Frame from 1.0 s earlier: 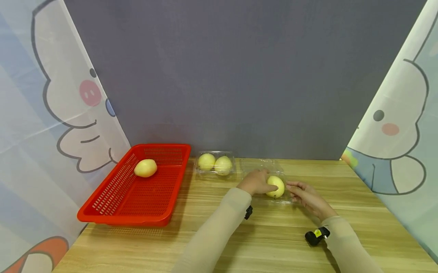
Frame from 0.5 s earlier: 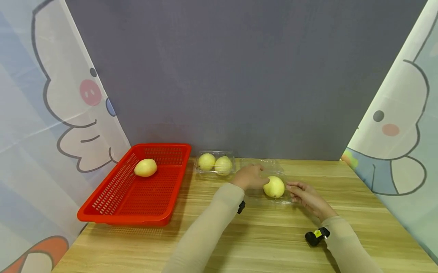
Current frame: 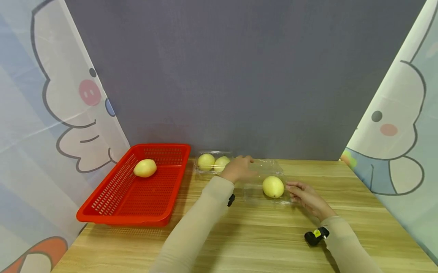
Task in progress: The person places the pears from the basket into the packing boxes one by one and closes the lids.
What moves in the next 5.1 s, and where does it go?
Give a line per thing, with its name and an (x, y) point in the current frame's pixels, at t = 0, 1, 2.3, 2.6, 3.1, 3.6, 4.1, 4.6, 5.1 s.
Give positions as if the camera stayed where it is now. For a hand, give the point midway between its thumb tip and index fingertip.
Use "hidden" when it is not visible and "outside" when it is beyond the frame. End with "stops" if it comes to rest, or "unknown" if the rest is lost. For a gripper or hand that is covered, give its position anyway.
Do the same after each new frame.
yellow pear: (145, 168) (145, 168) (145, 168) (145, 168) (145, 168) (145, 168) (147, 170) (151, 173) (153, 176)
left hand: (258, 168) (219, 152) (162, 159) (151, 166) (145, 165) (144, 168) (143, 170) (147, 173) (151, 177)

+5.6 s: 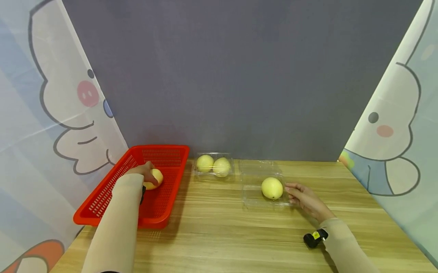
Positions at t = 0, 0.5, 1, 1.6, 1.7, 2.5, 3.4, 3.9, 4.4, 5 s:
yellow pear: (153, 179) (154, 179) (153, 180) (153, 179) (154, 178) (160, 169) (164, 165) (170, 164) (177, 164) (187, 166)
left hand: (152, 178) (153, 180) (152, 182) (153, 180) (154, 179) (159, 170) (162, 165) (170, 164) (177, 165) (188, 168)

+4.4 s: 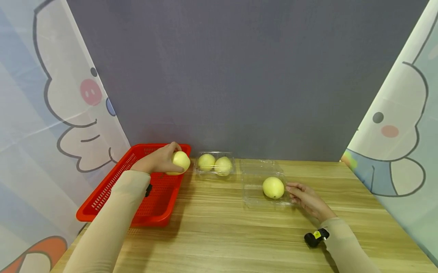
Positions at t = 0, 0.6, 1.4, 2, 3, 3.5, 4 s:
yellow pear: (179, 162) (188, 165) (204, 169) (214, 170) (238, 176) (244, 174) (252, 177)
left hand: (178, 163) (189, 167) (206, 170) (218, 170) (242, 176) (249, 174) (257, 176)

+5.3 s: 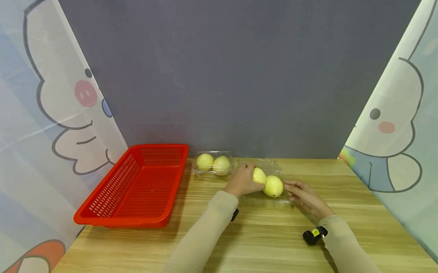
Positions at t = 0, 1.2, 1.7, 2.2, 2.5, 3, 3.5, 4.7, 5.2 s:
left hand: (262, 178) (260, 185) (260, 184) (257, 182) (251, 180) (244, 181) stops
right hand: (289, 187) (289, 187) (289, 187) (289, 187) (289, 187) (289, 187) (289, 187) (292, 178) (288, 172)

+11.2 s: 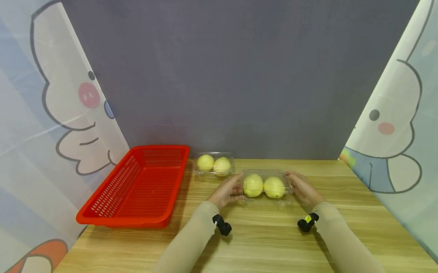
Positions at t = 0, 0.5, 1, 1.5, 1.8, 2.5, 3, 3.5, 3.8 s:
right hand: (289, 176) (288, 178) (288, 179) (290, 180) (294, 187) (295, 203) (292, 206) stops

